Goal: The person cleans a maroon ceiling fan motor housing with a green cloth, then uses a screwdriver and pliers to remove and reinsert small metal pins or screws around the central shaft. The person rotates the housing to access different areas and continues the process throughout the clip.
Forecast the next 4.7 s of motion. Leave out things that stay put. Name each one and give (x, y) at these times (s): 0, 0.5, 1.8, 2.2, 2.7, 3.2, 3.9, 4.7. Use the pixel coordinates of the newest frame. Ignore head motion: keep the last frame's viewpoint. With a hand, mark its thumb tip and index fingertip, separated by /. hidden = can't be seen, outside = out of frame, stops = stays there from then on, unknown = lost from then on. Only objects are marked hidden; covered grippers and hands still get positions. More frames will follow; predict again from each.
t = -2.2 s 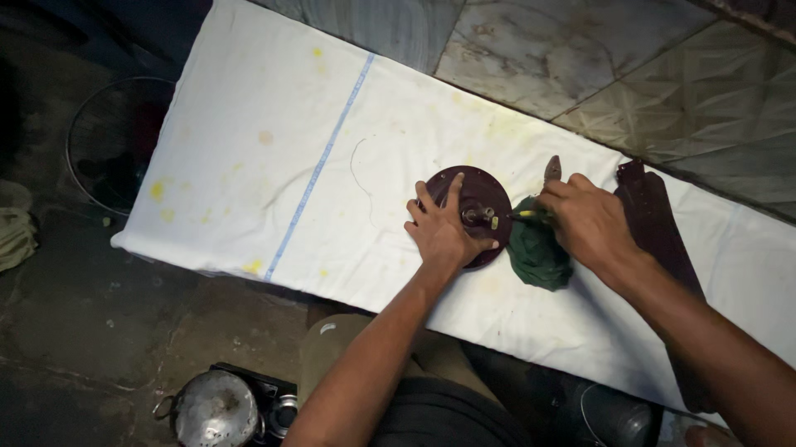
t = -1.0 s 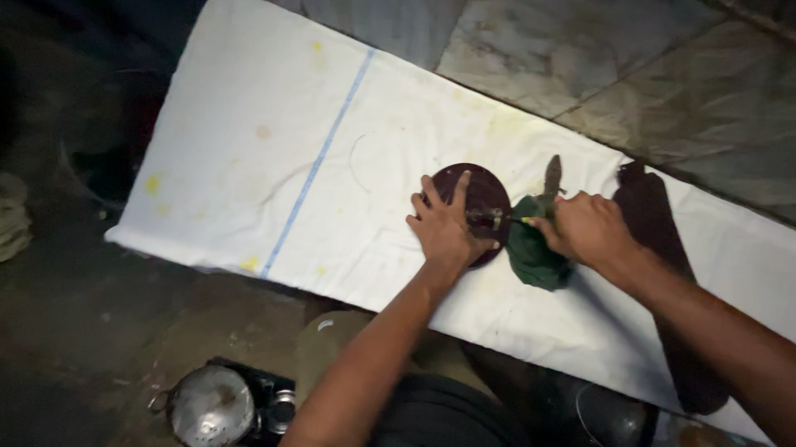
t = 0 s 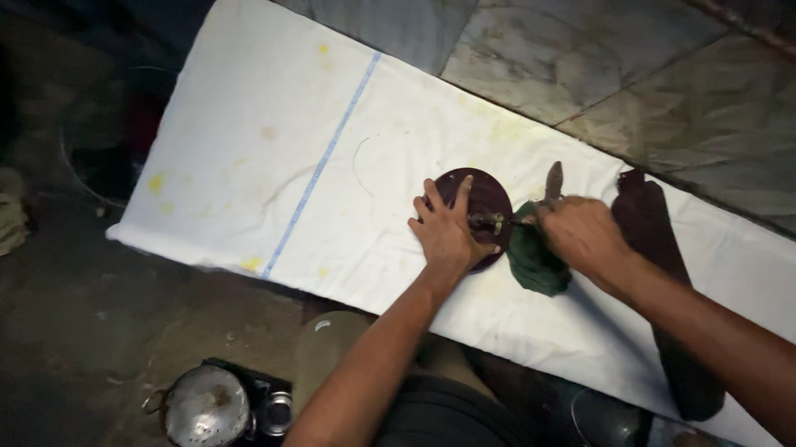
right hand: (543, 221)/(551, 217) (558, 227)/(549, 218) (561, 230)/(542, 215) (562, 230)/(542, 216) (539, 227)/(564, 231) (552, 241)/(560, 235) (556, 250)/(547, 237) (547, 246)/(546, 230)

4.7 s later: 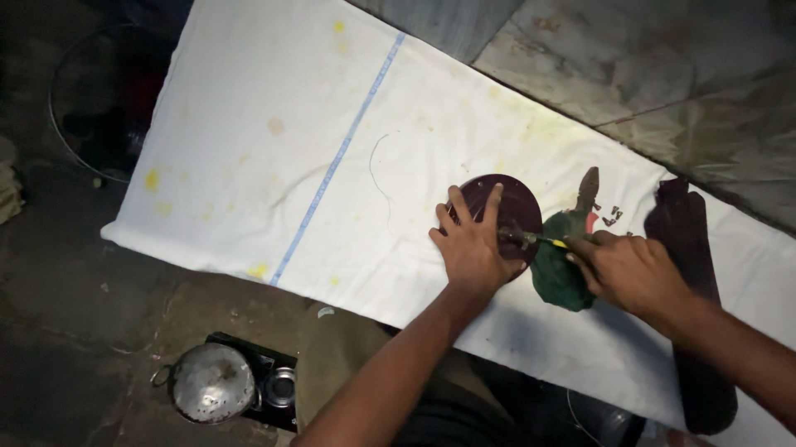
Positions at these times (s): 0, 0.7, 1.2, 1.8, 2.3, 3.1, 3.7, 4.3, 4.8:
green and yellow screwdriver: (567, 246) (563, 242) (563, 249) (561, 241) (559, 243) (556, 244) (561, 246) (557, 250) (604, 258)
left hand: (526, 261)/(499, 184) (524, 262)/(498, 185) (525, 263)/(501, 184) (519, 268)/(497, 185) (522, 265)/(501, 185) (522, 265)/(497, 188) (520, 255)/(497, 183) (519, 263)/(500, 181) (518, 246)/(487, 178)
right hand: (576, 262)/(575, 242) (587, 263)/(579, 247) (565, 248)/(569, 255) (595, 277)/(562, 239) (600, 278)/(565, 240) (591, 266)/(559, 234) (567, 251)/(561, 240) (561, 255)/(554, 250) (612, 281)/(619, 258)

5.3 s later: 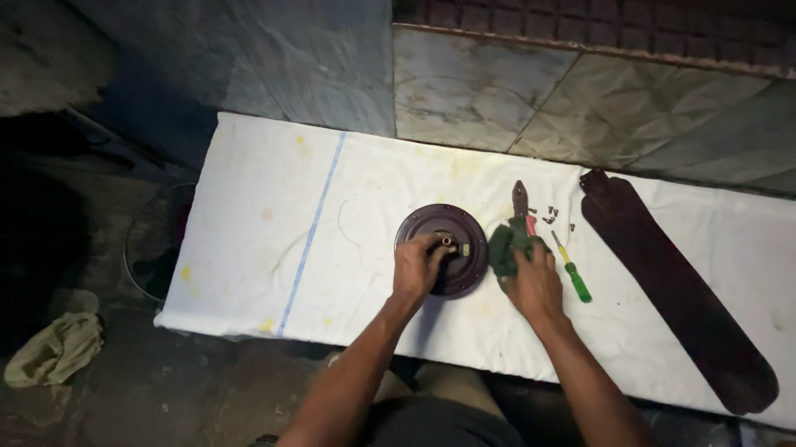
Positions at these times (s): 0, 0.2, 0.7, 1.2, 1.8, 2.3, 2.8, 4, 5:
maroon fan motor housing: (442, 251) (439, 252) (435, 253) (426, 249) (432, 250) (433, 246) (431, 249) (424, 225) (428, 233)
green cloth: (510, 251) (510, 266) (416, 258) (436, 257) (421, 265) (404, 234) (492, 229) (517, 237) (517, 237)
left hand: (448, 247)/(446, 235) (452, 255)/(442, 242) (422, 263)/(411, 209) (425, 260)/(395, 209) (424, 251)/(409, 202) (438, 260)/(402, 201) (438, 257)/(397, 206) (418, 158)/(425, 193) (458, 187)/(436, 220)
right hand: (506, 279)/(515, 249) (524, 264)/(528, 250) (439, 265)/(429, 245) (431, 241)/(440, 244) (458, 261)/(432, 239) (434, 252)/(428, 221) (492, 239)/(515, 216) (478, 249)/(480, 247) (510, 254)/(499, 286)

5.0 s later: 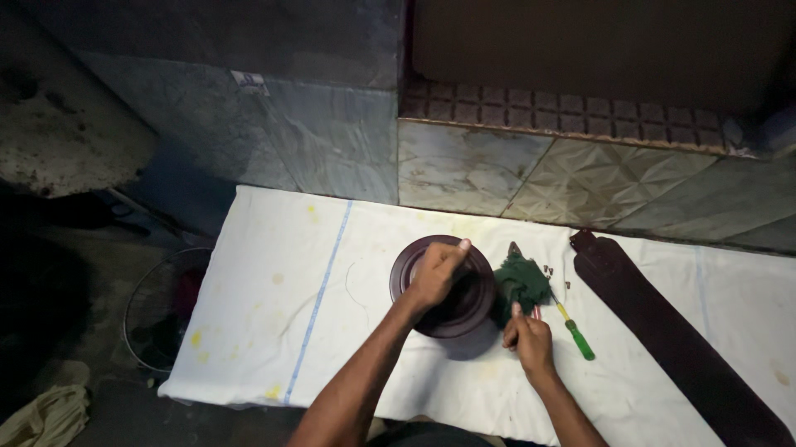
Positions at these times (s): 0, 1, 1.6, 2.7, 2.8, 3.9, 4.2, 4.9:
maroon fan motor housing: (443, 286) (454, 293) (476, 307) (446, 280) (447, 280) (442, 288) (445, 290) (452, 291)
green cloth: (520, 284) (520, 284) (520, 284) (520, 284) (520, 284) (505, 269) (477, 258) (468, 285)
left hand: (466, 243)/(449, 273) (474, 248)/(456, 280) (407, 228)/(418, 265) (426, 251)/(426, 260) (426, 251)/(426, 259) (425, 266)/(418, 263) (404, 255)/(422, 265) (413, 257)/(429, 271)
right hand: (518, 307)/(511, 339) (462, 280)/(460, 267) (457, 284)/(463, 269) (467, 246)/(471, 261) (467, 246)/(469, 262) (506, 288)/(521, 269) (493, 267)/(504, 253) (486, 313)/(489, 291)

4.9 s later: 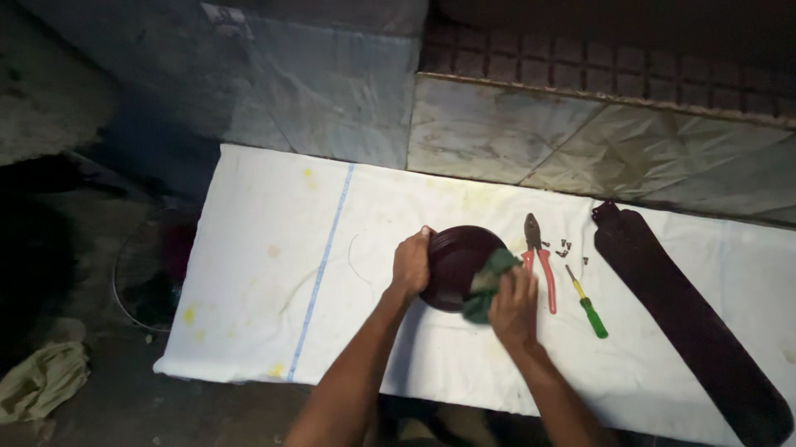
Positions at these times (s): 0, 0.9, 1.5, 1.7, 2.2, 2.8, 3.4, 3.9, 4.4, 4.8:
maroon fan motor housing: (463, 267) (462, 264) (461, 265) (458, 265) (465, 248) (464, 244) (465, 246) (464, 244) (473, 246) (478, 248)
green cloth: (490, 284) (518, 358) stops
red-handled pliers: (536, 252) (536, 252) (543, 239) (515, 234) (511, 242) (500, 247) (499, 232) (492, 236) (510, 240) (520, 243)
left hand: (421, 229)/(437, 242) (453, 248)/(442, 238) (412, 252)/(415, 251) (453, 267)/(433, 244) (475, 272)/(460, 233) (469, 266)/(462, 224) (471, 268)/(470, 229) (475, 262)/(465, 222) (482, 264)/(480, 222) (484, 268)/(486, 228)
right hand: (498, 291)/(503, 268) (525, 289)/(534, 294) (523, 263)/(546, 241) (515, 267)/(520, 250) (503, 280)/(518, 230) (492, 279)/(514, 261) (483, 253)/(511, 239) (478, 255)/(505, 243) (483, 263)/(509, 244) (490, 267)/(515, 250)

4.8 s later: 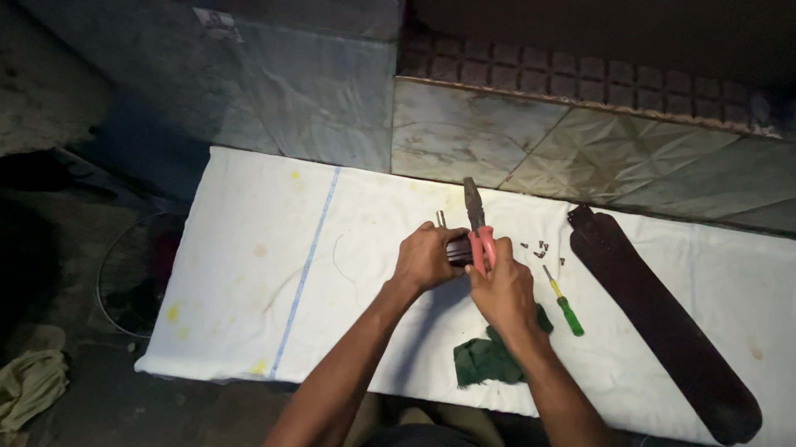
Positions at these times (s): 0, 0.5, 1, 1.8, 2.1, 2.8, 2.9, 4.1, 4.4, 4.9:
left hand: (465, 270)/(467, 232) (457, 277)/(443, 229) (455, 278)/(450, 233) (458, 280)/(441, 224) (457, 277)/(447, 236) (457, 276)/(451, 237) (457, 275)/(451, 238) (451, 279)/(442, 245) (453, 280)/(442, 250) (460, 278)/(445, 238)

